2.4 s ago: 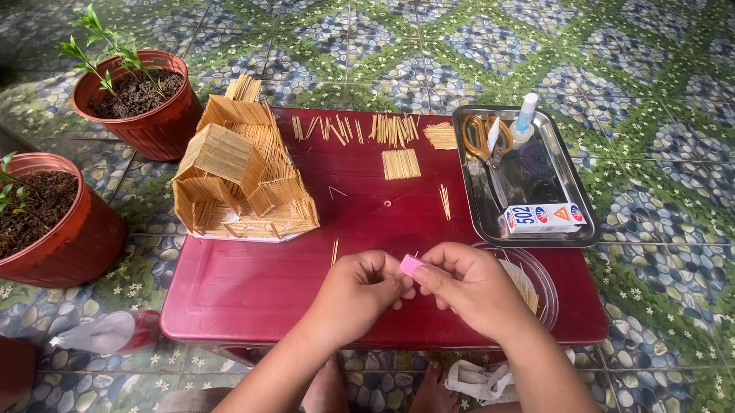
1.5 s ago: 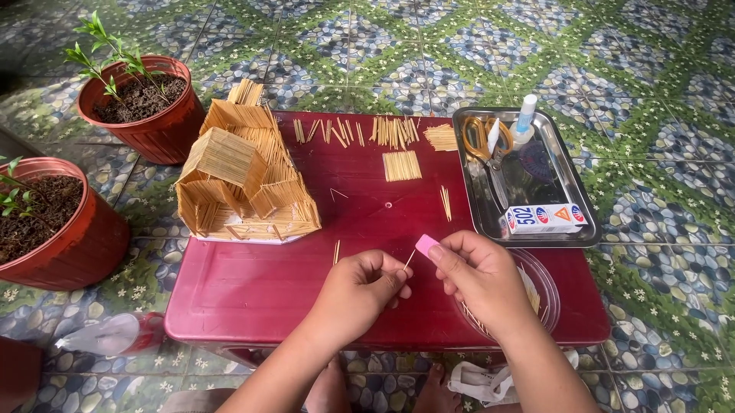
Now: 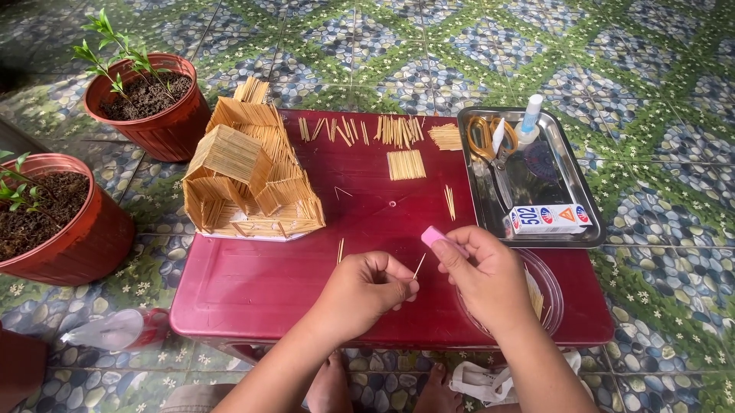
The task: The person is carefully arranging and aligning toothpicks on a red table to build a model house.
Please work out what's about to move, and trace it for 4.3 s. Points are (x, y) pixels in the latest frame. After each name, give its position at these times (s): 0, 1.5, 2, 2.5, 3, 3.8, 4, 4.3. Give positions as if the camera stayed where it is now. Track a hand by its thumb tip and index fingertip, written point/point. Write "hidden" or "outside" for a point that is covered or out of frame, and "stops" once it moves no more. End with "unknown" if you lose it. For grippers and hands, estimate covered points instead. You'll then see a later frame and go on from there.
small pink cutter: (434, 237) (460, 245) (437, 275) (436, 276) (440, 272) (475, 253) (503, 247) (512, 261)
wooden toothpick: (418, 267) (408, 259) (409, 268) (409, 269) (345, 241) stops
left hand: (410, 288)/(412, 288) (400, 273)/(408, 279) (404, 272)/(411, 281) (401, 274)/(408, 278) (334, 261)/(331, 260) stops
right hand: (438, 249)/(438, 248) (455, 262)/(454, 244) (401, 304)/(409, 244) (402, 305)/(409, 247) (413, 290)/(416, 234) (454, 259)/(449, 229) (490, 254)/(485, 244) (505, 275)/(516, 282)

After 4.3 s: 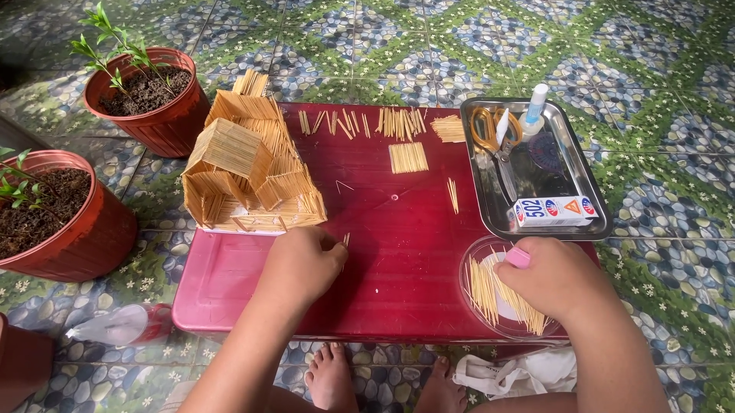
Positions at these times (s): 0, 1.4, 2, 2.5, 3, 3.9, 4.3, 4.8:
small pink cutter: (518, 257) (488, 250) (437, 254) (424, 263) (423, 261) (448, 234) (428, 247) (430, 252)
wooden toothpick: hidden (452, 233) (408, 245) (422, 252) (423, 254) (414, 254) (407, 258) (412, 263)
left hand: (336, 253)/(332, 252) (394, 250)/(395, 246) (406, 267)/(408, 265) (411, 280)/(411, 281) (406, 280)/(409, 282) (399, 268)/(408, 280) (398, 264)/(406, 276) (395, 264)/(396, 265)
right hand: (511, 271)/(522, 278) (466, 261)/(462, 264) (440, 262)/(429, 260) (426, 274)/(425, 274) (423, 273)/(423, 276) (450, 241)/(447, 248) (429, 251)/(433, 257) (425, 256)/(426, 256)

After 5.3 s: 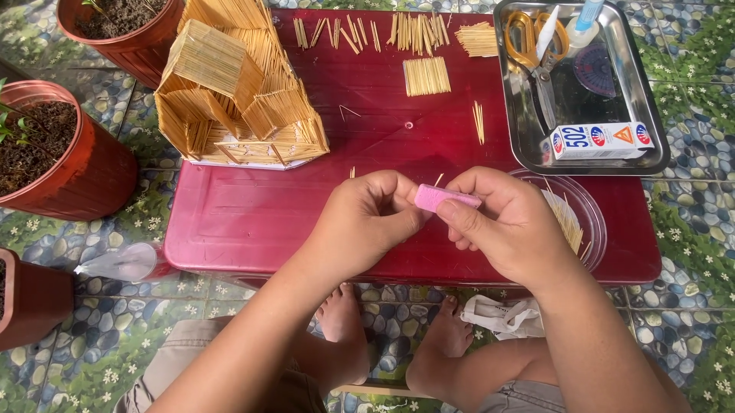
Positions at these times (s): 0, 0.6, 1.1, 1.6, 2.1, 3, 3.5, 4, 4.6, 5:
small pink cutter: (441, 198) (446, 191) (457, 175) (459, 173) (485, 178) (455, 209) stops
wooden toothpick: (435, 184) (428, 205) (430, 193) (432, 193) (429, 190) (427, 201) (428, 202) (426, 201) stops
left hand: (418, 219)/(421, 210) (422, 218)/(425, 220) (414, 206)/(426, 217) (417, 211)/(423, 213) (420, 215)/(423, 211) (421, 208)/(426, 213) (421, 212)/(427, 214) (417, 207)/(427, 211) (418, 203)/(426, 208) (417, 201)/(426, 209)
right hand: (443, 204)/(441, 209) (447, 197)/(447, 200) (463, 181)/(461, 189) (465, 178)/(461, 186) (480, 201)/(480, 175) (420, 245)/(434, 174) (416, 248)/(436, 176) (415, 246)/(436, 176) (418, 240)/(437, 174) (418, 241)/(436, 176)

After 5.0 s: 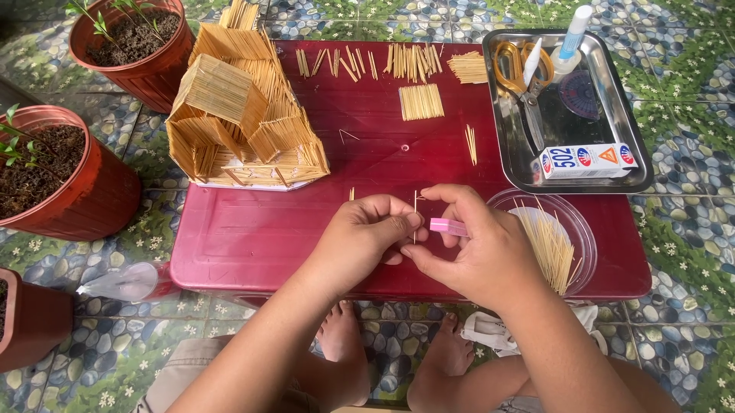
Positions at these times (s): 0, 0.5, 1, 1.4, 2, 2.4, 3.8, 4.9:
small pink cutter: (448, 227) (471, 214) (467, 230) (467, 229) (503, 171) (490, 156) (513, 173) (536, 203)
wooden toothpick: (415, 215) (425, 212) (410, 200) (409, 204) (462, 156) (472, 144) hidden hidden
left hand: (410, 218)/(419, 225) (421, 228)/(423, 231) (408, 211)/(412, 219) (409, 207)/(414, 215) (405, 199)/(410, 201) (403, 202)/(412, 207) (405, 215)/(413, 217) (405, 215)/(415, 214)
right hand: (411, 256)/(428, 195) (435, 216)/(433, 207) (440, 249)/(439, 255) (432, 244)/(433, 248) (478, 174)/(488, 181) (485, 162)/(496, 168) (503, 180)/(503, 153) (515, 220)/(522, 227)

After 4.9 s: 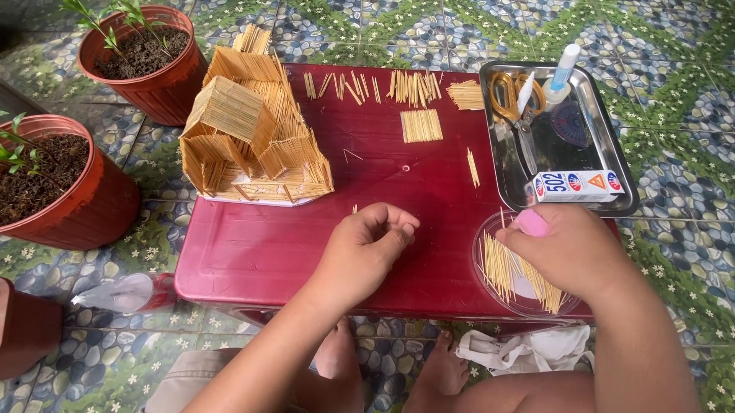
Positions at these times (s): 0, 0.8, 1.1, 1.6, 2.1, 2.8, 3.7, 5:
small pink cutter: (529, 223) (434, 232) (430, 228) (426, 232) (428, 234) (427, 230) (427, 231) (447, 206)
wooden toothpick: (503, 220) (431, 223) (428, 228) (428, 224) (425, 222) (426, 221) (408, 221) (420, 236)
left hand: (405, 232)/(415, 231) (426, 255)/(420, 245) (422, 256)/(418, 247) (418, 253)/(417, 248) (411, 243)/(418, 247) (410, 243)/(420, 259) (414, 238)/(411, 241) (416, 255)/(421, 256)
right hand: (510, 239)/(517, 246) (439, 243)/(433, 242) (437, 237)/(436, 241) (433, 239)/(432, 245) (435, 240)/(433, 246) (431, 234)/(429, 240) (436, 232)/(427, 238) (456, 209)/(449, 214)

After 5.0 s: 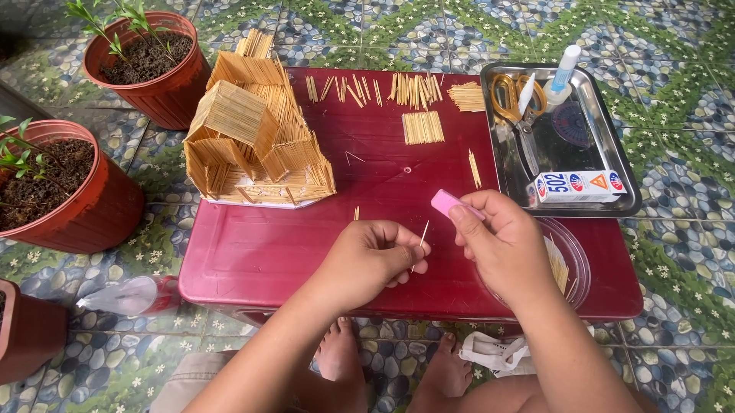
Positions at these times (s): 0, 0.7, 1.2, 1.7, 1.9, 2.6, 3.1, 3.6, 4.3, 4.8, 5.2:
small pink cutter: (449, 205) (445, 212) (470, 215) (453, 245) stops
wooden toothpick: (423, 236) (417, 238) (415, 234) (418, 241) (418, 242) (418, 241) (419, 240) (370, 227) (355, 213) stops
left hand: (418, 255)/(423, 256) (411, 246)/(422, 252) (411, 244)/(421, 246) (414, 240)/(422, 249) (415, 241)/(422, 251) (415, 242)/(418, 247) (414, 241)/(418, 247) (366, 239)/(362, 238) (353, 229)/(345, 222) (358, 232)/(348, 226) (357, 229)/(345, 230)
right hand: (458, 209)/(452, 214) (457, 215)/(449, 221) (461, 230)/(463, 213) (414, 280)/(416, 211) (415, 282)/(418, 213) (416, 282)/(418, 220) (418, 280)/(418, 219) (427, 256)/(423, 214) (428, 252)/(418, 220) stops

